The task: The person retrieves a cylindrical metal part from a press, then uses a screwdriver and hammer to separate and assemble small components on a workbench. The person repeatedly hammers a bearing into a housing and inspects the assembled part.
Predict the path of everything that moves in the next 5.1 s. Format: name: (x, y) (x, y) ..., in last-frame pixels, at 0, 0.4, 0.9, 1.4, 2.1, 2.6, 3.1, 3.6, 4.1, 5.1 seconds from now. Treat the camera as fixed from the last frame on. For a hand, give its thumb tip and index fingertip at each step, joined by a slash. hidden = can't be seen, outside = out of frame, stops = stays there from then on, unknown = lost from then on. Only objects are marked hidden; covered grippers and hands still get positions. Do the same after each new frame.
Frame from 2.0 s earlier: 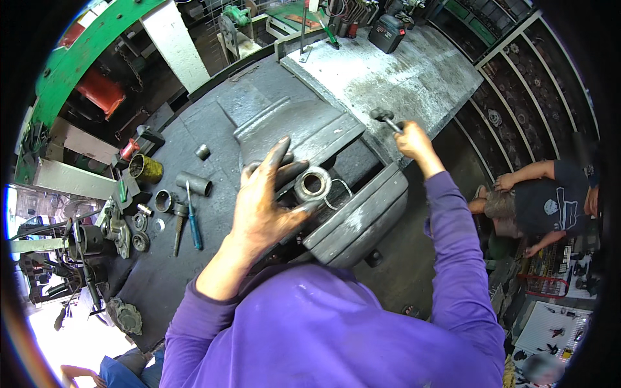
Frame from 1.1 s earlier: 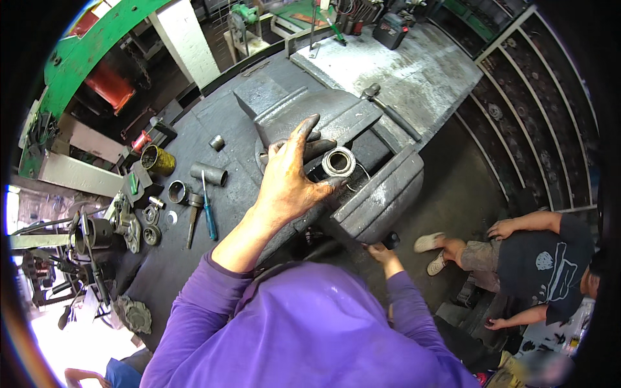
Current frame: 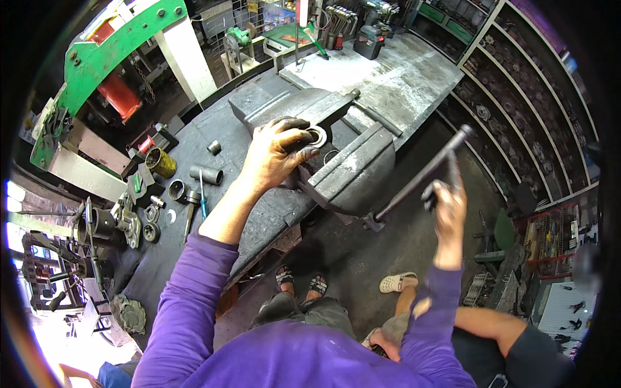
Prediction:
steel vise handle bar: (420, 178) (346, 271) (419, 187) (410, 177) (320, 263) (319, 263) (324, 247) (347, 217) stops
left hand: (313, 154)/(312, 137) (313, 153)/(310, 137) (314, 152)/(311, 135) (315, 152)/(311, 137) (314, 150)/(310, 137) (313, 149)/(313, 135) (316, 149)/(312, 136) (279, 203)/(262, 175) (297, 182)/(304, 174) (321, 163)/(329, 167)
right hand: (429, 197)/(431, 171) (358, 267)/(346, 238) (386, 237)/(379, 213) (397, 198)/(388, 187) (351, 252)/(342, 237) (342, 259)/(334, 243) (336, 248)/(328, 234) (363, 258)/(353, 247) (376, 174)/(376, 168) (334, 149)/(334, 134)

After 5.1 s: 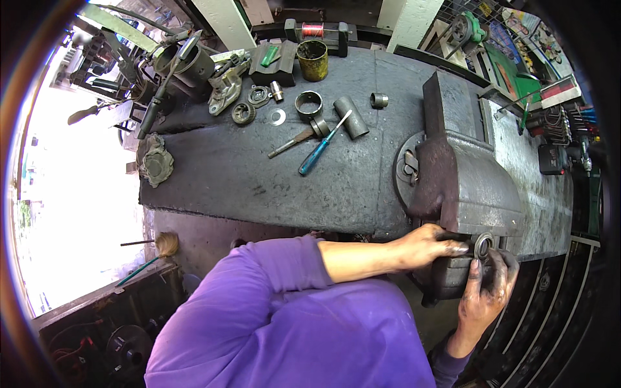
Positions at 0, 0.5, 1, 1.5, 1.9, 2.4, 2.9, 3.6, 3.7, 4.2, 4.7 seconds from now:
blue-handled screwdriver: (323, 145) (329, 140) (315, 143) (320, 98) (335, 98) stops
small shiny steel socket: (277, 91) (277, 91) (277, 91) (277, 91) (277, 91) (265, 92) (480, 223) (490, 240) (491, 240) (484, 238) (487, 243)
left hand: (459, 252)/(454, 248) (319, 173)/(304, 157) (304, 141)/(301, 147) (317, 128)/(314, 102) (284, 102)/(267, 99) (263, 93)/(248, 91) (466, 227)/(474, 199) (479, 238)/(497, 225) (478, 237)/(497, 226) (467, 240)/(488, 227) (428, 228)/(426, 220)
right hand: (479, 262)/(491, 252) (499, 264)/(510, 255) (503, 256)/(513, 246) (503, 262)/(515, 253) (502, 265)/(513, 256) (491, 255)/(507, 249) (492, 258)/(508, 249) (491, 258)/(508, 248) (491, 258)/(508, 247) (488, 258)/(505, 248) (476, 266)/(498, 245)

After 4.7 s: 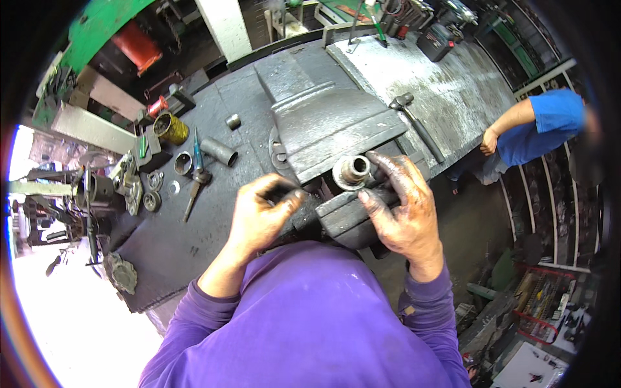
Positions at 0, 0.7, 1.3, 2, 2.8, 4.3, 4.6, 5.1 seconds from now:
round steel bearing: (347, 174) (355, 175) (350, 171) (349, 172) (395, 168) (196, 169) (180, 187) (238, 171)
small shiny steel socket: (357, 167) (367, 171) (364, 167) (363, 166) (398, 161) (259, 223) hidden hidden
left hand: (300, 195)/(297, 190) (347, 177)/(366, 174) (341, 171)/(365, 167) (341, 175)/(364, 170) (315, 226)/(323, 192) (189, 166)/(197, 160) (178, 191)/(185, 181) (231, 178)/(238, 164)
right hand: (365, 196)/(371, 159) (360, 187)/(363, 163) (351, 185)/(361, 163) (354, 183)/(362, 161) (425, 183)/(400, 157) (249, 230)/(253, 216) (257, 181)/(256, 172) (272, 235)/(278, 210)

